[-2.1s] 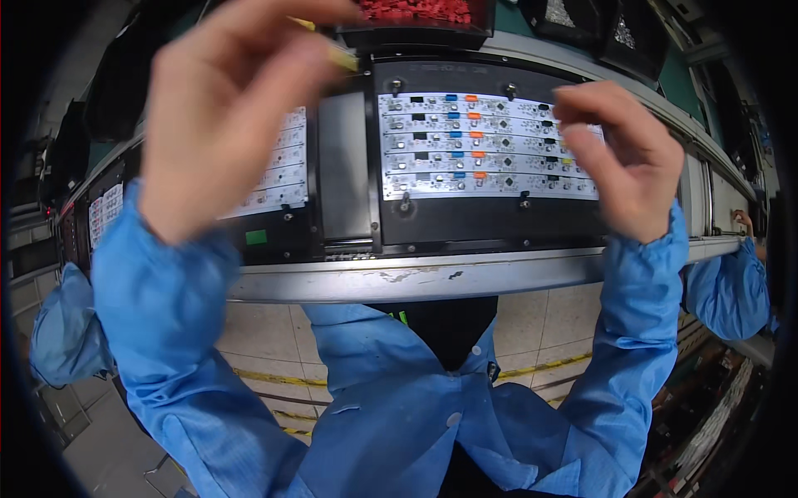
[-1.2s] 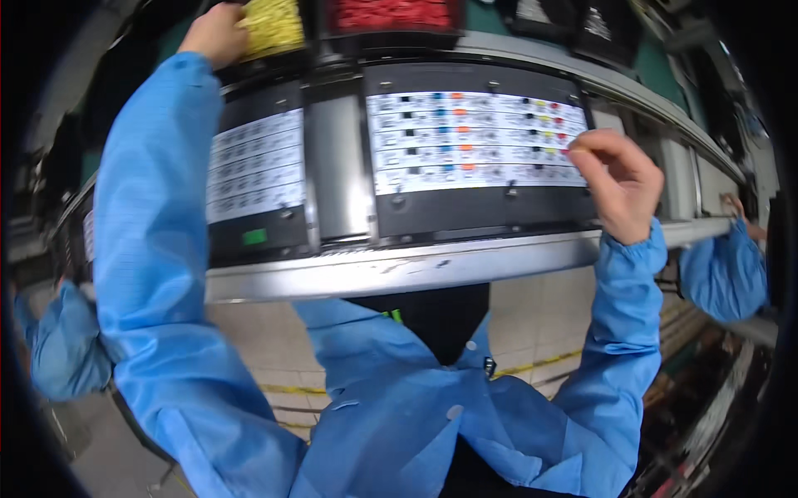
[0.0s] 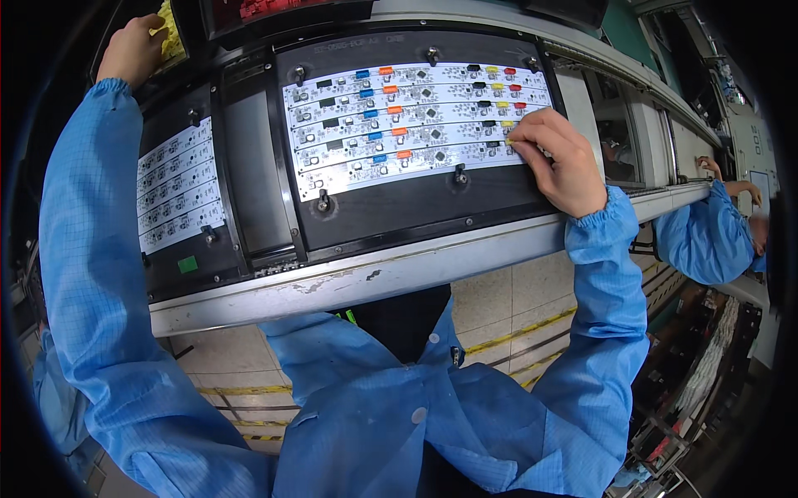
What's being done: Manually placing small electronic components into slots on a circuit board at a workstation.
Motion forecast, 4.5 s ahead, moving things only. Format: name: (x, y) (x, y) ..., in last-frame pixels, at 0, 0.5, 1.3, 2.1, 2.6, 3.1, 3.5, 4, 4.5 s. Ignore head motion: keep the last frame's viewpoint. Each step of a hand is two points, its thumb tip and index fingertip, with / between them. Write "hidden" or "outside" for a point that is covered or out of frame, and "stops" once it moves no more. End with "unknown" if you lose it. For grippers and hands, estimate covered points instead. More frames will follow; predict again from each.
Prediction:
small red connector: hidden hidden hidden hidden (556, 147) (536, 139) (536, 142) (538, 144) (530, 144)
left hand: (159, 30)/(160, 17) outside outside (389, 223)/(395, 190) (426, 291)/(441, 280) (420, 292)/(432, 287) (418, 294)/(429, 288) (414, 295)/(425, 290) (408, 310)/(422, 295)
right hand: (519, 145)/(518, 136) (519, 142)/(517, 135) (553, 136)/(550, 120) (415, 243)/(411, 218) (563, 153)/(559, 142) (546, 147)/(543, 138) (546, 151)/(542, 140) (554, 154)/(547, 141) (479, 233)/(477, 221)

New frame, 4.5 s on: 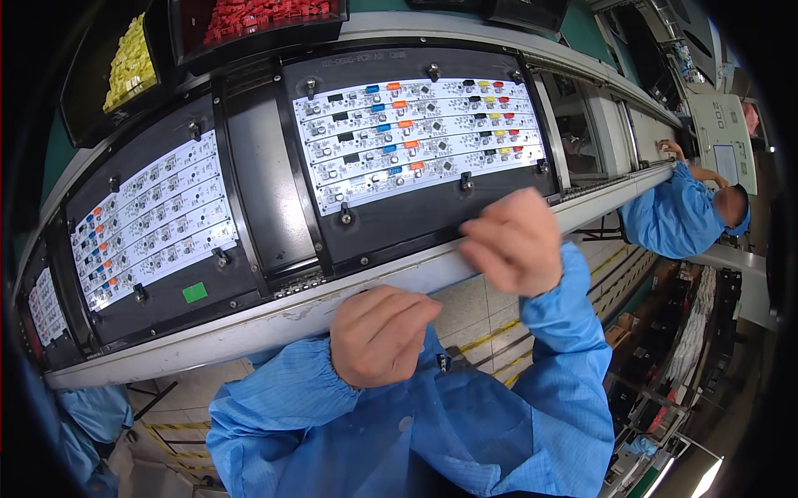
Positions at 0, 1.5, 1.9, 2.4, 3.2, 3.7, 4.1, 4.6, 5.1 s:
left hand: (416, 320)/(432, 302) (55, 265)/(50, 249) (144, 71)/(141, 64) (132, 68)/(134, 62) (121, 56)/(129, 41) unknown
right hand: (475, 237)/(474, 226) (507, 194)/(506, 183) (293, 7)/outside (277, 4)/outside (255, 12)/(258, 6) (247, 17)/(251, 7) (254, 10)/outside outside (144, 56)/(152, 50)

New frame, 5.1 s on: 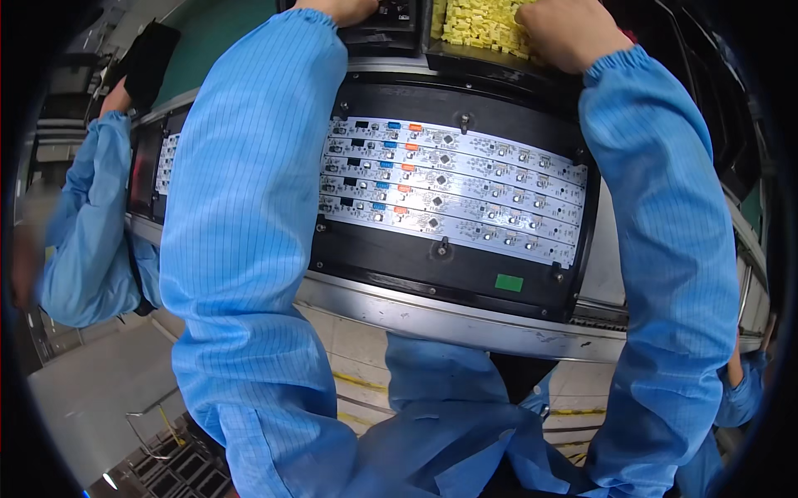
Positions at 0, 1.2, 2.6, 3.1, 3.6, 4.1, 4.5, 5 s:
small black connector: hidden (502, 120) hidden hidden (520, 146) stops
small yellow connector: hidden hidden hidden hidden (592, 186) (567, 168) hidden hidden
left hand: outside (489, 121)/(495, 115) (472, 139)/(495, 133) (485, 142)/(503, 140) outside outside (620, 59)/(610, 45) (606, 68)/(602, 57)
right hand: (522, 27)/(521, 25) (483, 18)/(488, 18) (474, 12)/(474, 9) (520, 10)/(519, 5) (594, 192)/(578, 171) (572, 170)/(564, 157) (554, 149)/(546, 139) (546, 151)/(546, 132)

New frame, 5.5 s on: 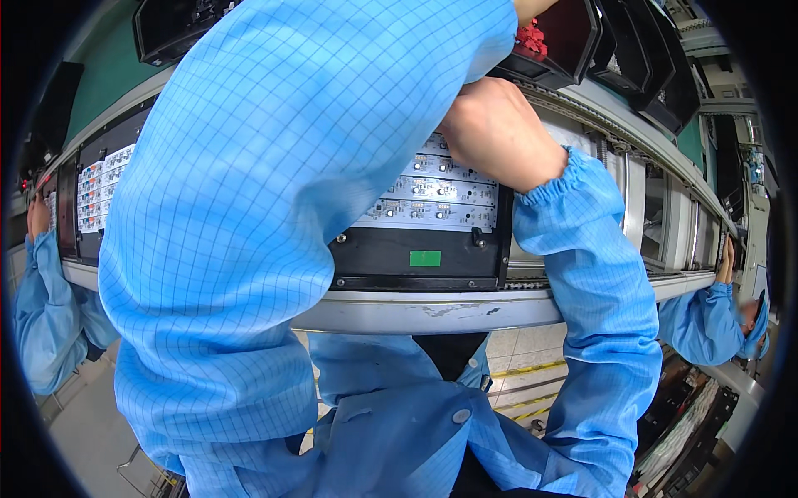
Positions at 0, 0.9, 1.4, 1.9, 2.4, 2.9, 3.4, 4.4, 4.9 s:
small red connector: hidden hidden (432, 134) (451, 114) stops
small red connector: hidden hidden hidden hidden hidden hidden (464, 142) (448, 136) (452, 140)
left hand: (517, 7)/outside (419, 67)/(427, 46) (418, 146)/(434, 134) (435, 110)/(447, 109) (429, 111)/(442, 109) outside outside outside (362, 120)/(378, 101)
right hand: (444, 121)/(432, 111) (463, 119)/(436, 103) (486, 6)/(486, 5) (469, 12)/(472, 10) (448, 9)/(453, 1) (520, 29)/(499, 9) (473, 147)/(462, 132) (469, 147)/(451, 135) (456, 58)/(442, 43)

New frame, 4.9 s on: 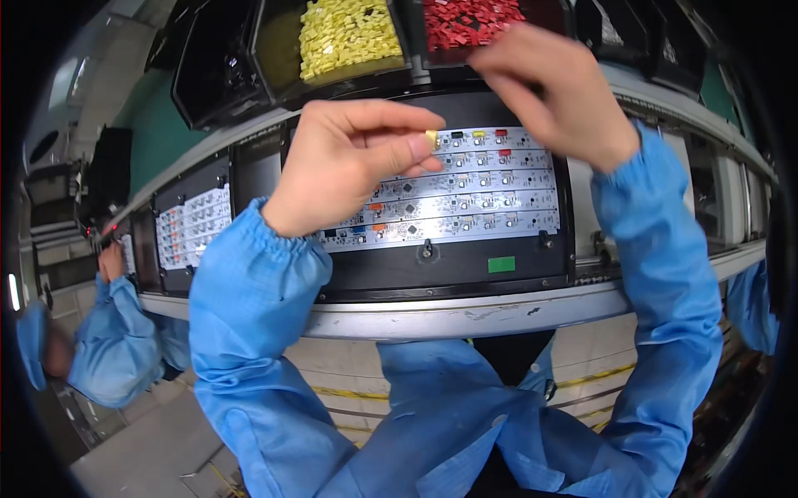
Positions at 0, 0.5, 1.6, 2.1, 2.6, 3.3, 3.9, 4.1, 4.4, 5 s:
small yellow connector: (431, 138) (455, 154) hidden hidden hidden hidden hidden (497, 146) stops
left hand: (428, 144)/(439, 125) (452, 158)/(464, 151) (467, 155)/(484, 142) (471, 160)/(484, 144) (466, 159)/(488, 142) (467, 155)/(491, 142) (462, 155)/(478, 146) (455, 133)/(475, 128) (190, 66)/(189, 56) (230, 69)/(221, 60)
right hand: (498, 73)/(482, 62) outside outside outside outside outside outside outside (547, 13)/outside (596, 113)/(590, 94)

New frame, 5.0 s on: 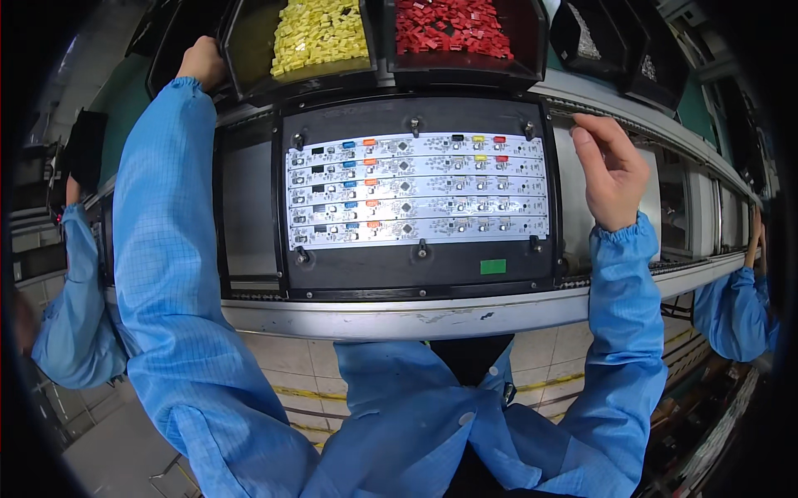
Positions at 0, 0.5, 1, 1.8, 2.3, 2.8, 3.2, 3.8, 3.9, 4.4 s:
left hand: (225, 59)/(217, 49) (189, 47)/(184, 46) (422, 169)/(429, 159) (448, 149)/(450, 138) (449, 148)/(460, 140) (441, 154)/(454, 149) (448, 154)/(459, 150) stops
right hand: (579, 134)/(576, 116) (569, 130)/(564, 113) (571, 135)/(565, 117) (572, 136)/(565, 119) (554, 147)/(546, 138) (549, 145)/(540, 133) (549, 145)/(541, 132) (549, 144)/(541, 131) (545, 144)/(538, 130) (542, 143)/(534, 128)

